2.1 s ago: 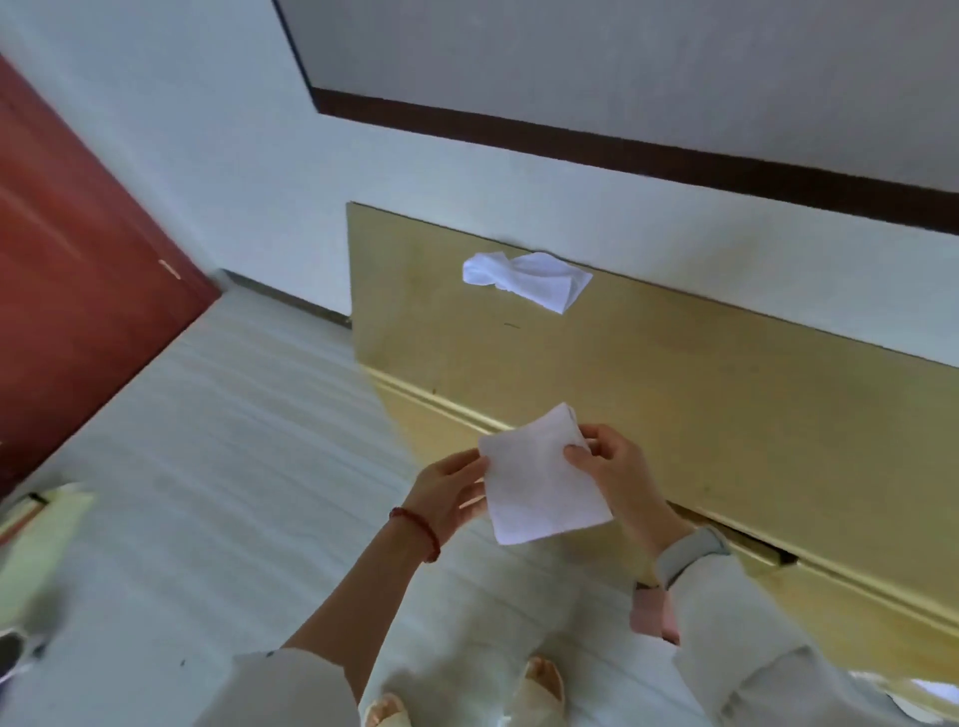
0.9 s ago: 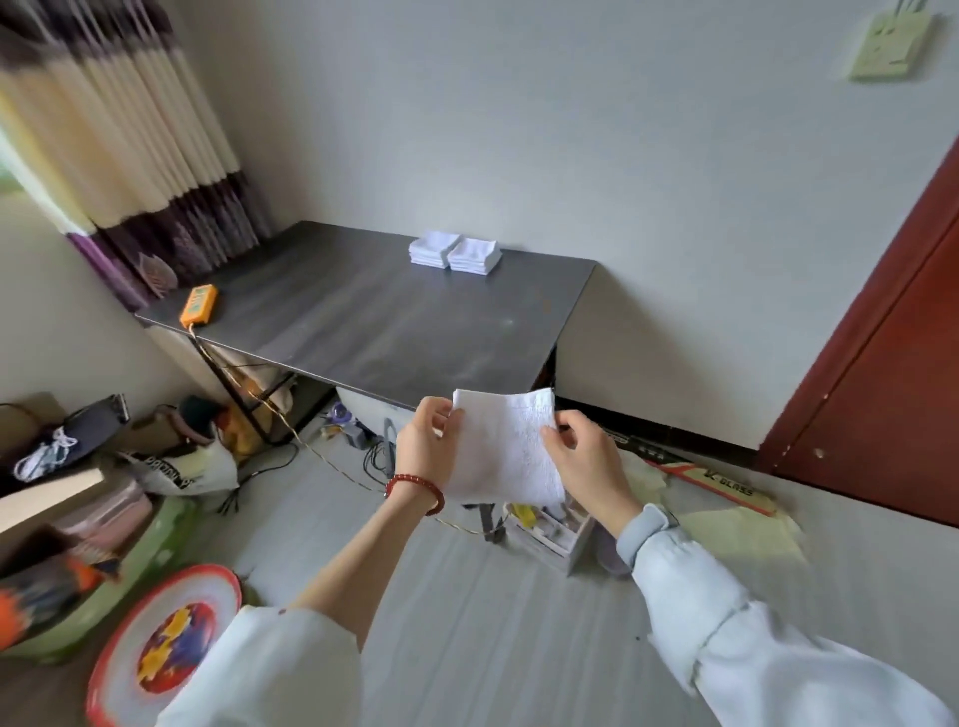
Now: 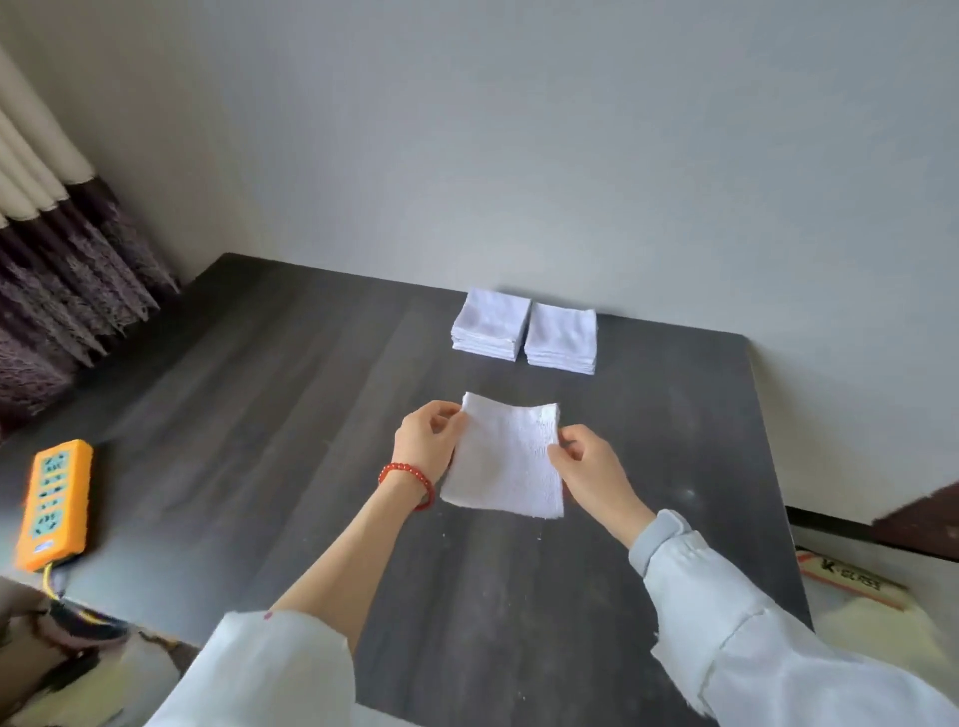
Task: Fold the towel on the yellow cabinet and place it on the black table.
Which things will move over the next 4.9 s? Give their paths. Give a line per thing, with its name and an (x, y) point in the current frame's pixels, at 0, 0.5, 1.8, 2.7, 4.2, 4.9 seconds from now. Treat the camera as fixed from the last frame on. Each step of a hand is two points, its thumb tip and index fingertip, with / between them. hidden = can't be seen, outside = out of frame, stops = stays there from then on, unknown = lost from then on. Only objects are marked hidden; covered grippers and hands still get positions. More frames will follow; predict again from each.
white towel: (505, 456) (554, 323) (563, 331) (563, 331) hidden hidden
left hand: (462, 414)/(467, 415) (526, 299)/(527, 303) (546, 316)/(541, 297) outside unknown
right hand: (553, 446)/(550, 449) (587, 318)/(584, 318) (581, 327)/(589, 307) outside unknown

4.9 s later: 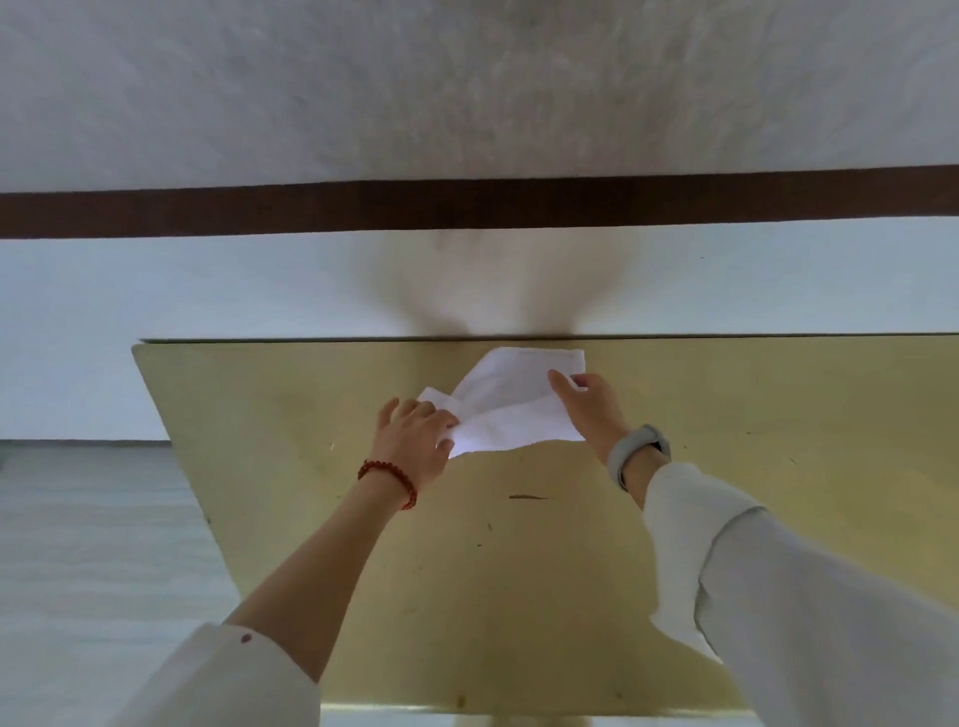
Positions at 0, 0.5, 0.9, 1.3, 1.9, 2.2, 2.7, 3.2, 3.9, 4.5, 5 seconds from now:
white towel: (506, 402) (549, 481) (821, 527) outside outside outside outside outside outside outside outside
left hand: (449, 428)/(454, 410) (485, 485)/(493, 463) (747, 420)/(740, 408) outside (853, 543)/(856, 543) (902, 472)/(900, 469) (886, 437)/(881, 436) (920, 474)/(913, 472) (926, 470)/(933, 481) (878, 422)/(881, 426) (902, 435)/(901, 438)
right hand: (550, 374)/(555, 399) (653, 527)/(622, 503) outside outside outside outside outside outside outside outside outside

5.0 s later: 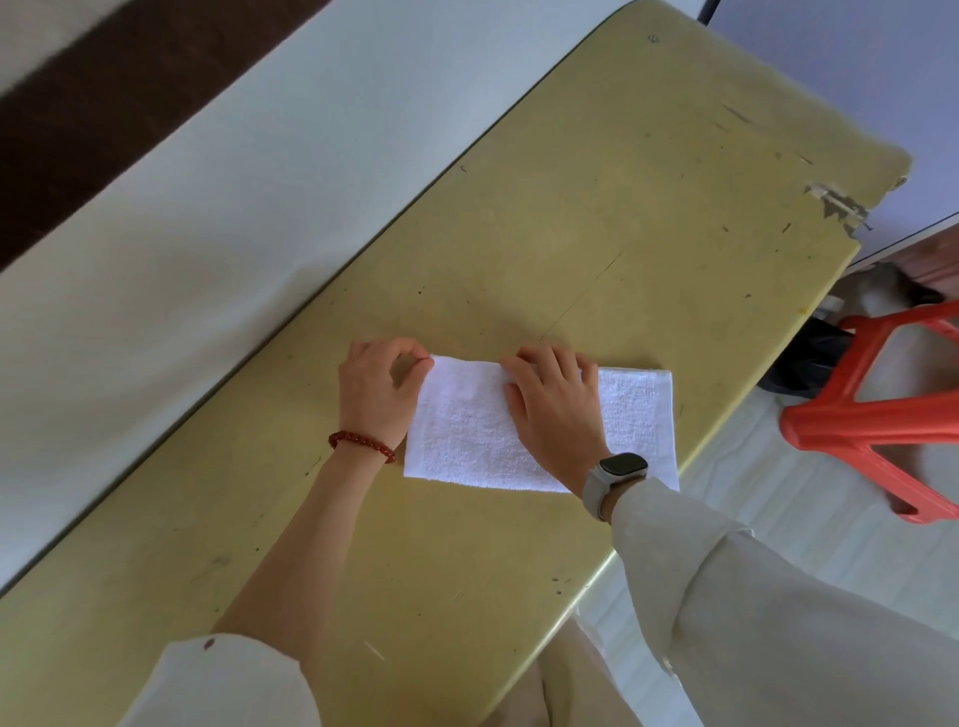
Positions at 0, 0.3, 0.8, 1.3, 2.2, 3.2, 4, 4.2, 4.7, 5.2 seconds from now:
white towel: (509, 427) (508, 426) (557, 429) (543, 425) (547, 424) (500, 433) (500, 434) (500, 436) (524, 429) (540, 426)
left hand: (423, 358)/(425, 360) (417, 352)/(422, 353) (480, 379)/(479, 356) (503, 400)/(484, 360) (494, 406)/(488, 362) (469, 429)/(462, 380) (473, 428)/(464, 380) (444, 359)/(409, 303) (469, 320)/(478, 305) (514, 325)/(517, 305)
right hand: (519, 373)/(513, 364) (520, 374)/(515, 365) (651, 378)/(643, 366) (665, 365)/(655, 373) (611, 405)/(611, 367) (518, 311)/(516, 325) (501, 294)/(494, 285) (498, 296)/(487, 297) (563, 292)/(548, 295) (597, 290)/(585, 300)

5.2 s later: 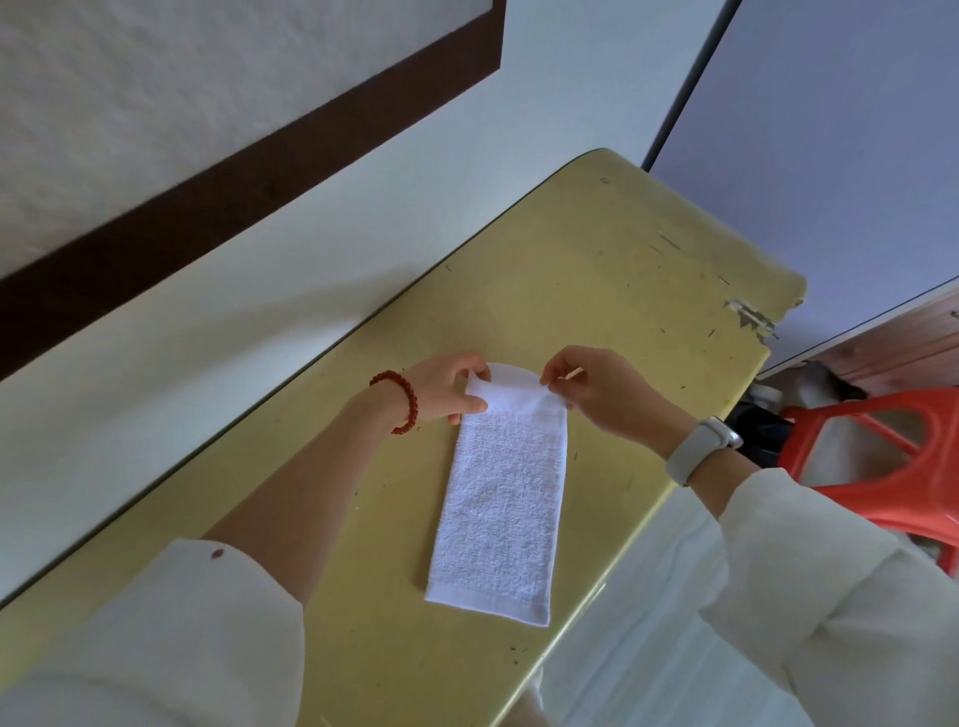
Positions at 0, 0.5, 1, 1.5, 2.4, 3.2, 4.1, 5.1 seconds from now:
white towel: (503, 495) (504, 488) (509, 434) (504, 463) (503, 477) (498, 476) (513, 477) outside
left hand: (484, 403)/(488, 386) (484, 370)/(484, 366) (475, 339)/(473, 339) (455, 495)/(464, 496) (453, 531)/(461, 532) (477, 468)/(467, 425) (483, 470)/(464, 429) unknown
right hand: (554, 377)/(544, 385) (582, 372)/(560, 378) (579, 344)/(564, 338) (547, 499)/(540, 496) (556, 522)/(550, 526) (520, 468)/(526, 436) (531, 453)/(544, 446) outside

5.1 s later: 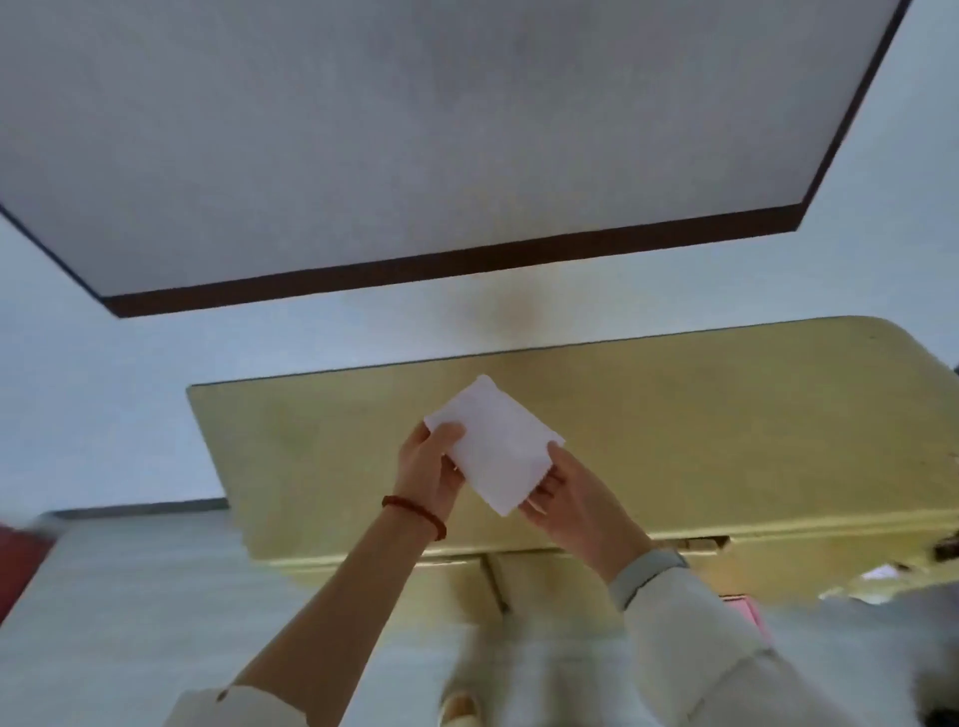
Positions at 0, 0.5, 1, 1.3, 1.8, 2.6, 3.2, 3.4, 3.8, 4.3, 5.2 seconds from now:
white towel: (496, 444) outside hidden hidden hidden hidden hidden hidden hidden hidden hidden
left hand: (463, 433)/(467, 422) outside unknown
right hand: (541, 448)/(521, 452) outside unknown

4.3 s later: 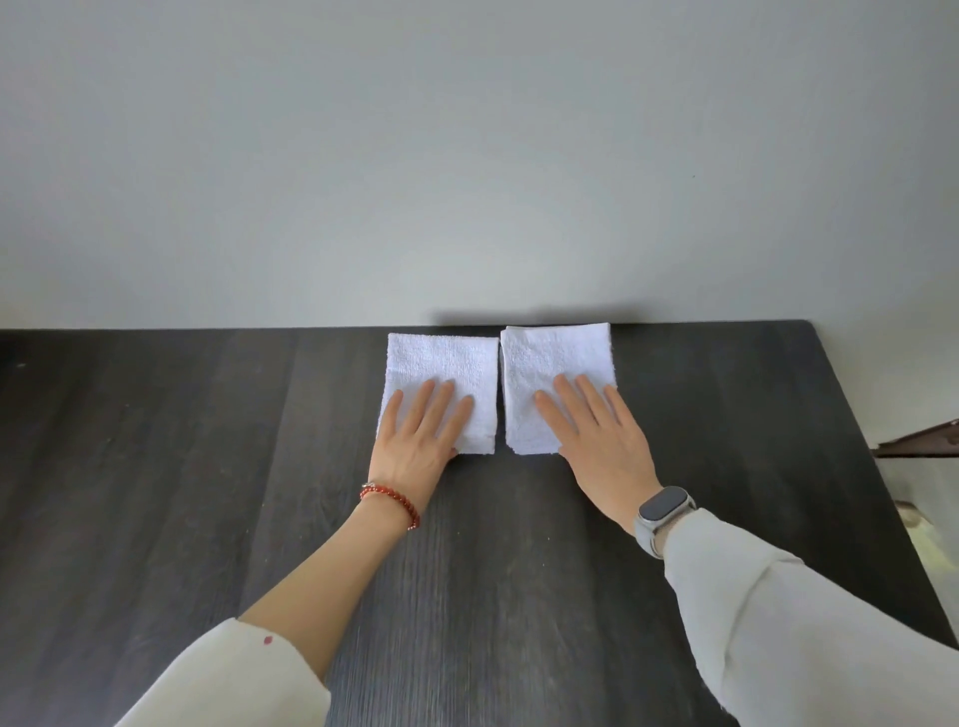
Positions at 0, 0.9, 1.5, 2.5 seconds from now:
white towel: (557, 378) (553, 345) stops
stack of folded white towels: (441, 385) (447, 347) stops
stack of folded white towels: (554, 402) (552, 364) stops
left hand: (436, 458)/(457, 397) (466, 417)/(468, 360) (442, 352)/(409, 312) (492, 353)/(486, 309)
right hand: (574, 456)/(550, 391) (541, 410)/(543, 362) (583, 338)/(601, 317) (507, 357)/(506, 315)

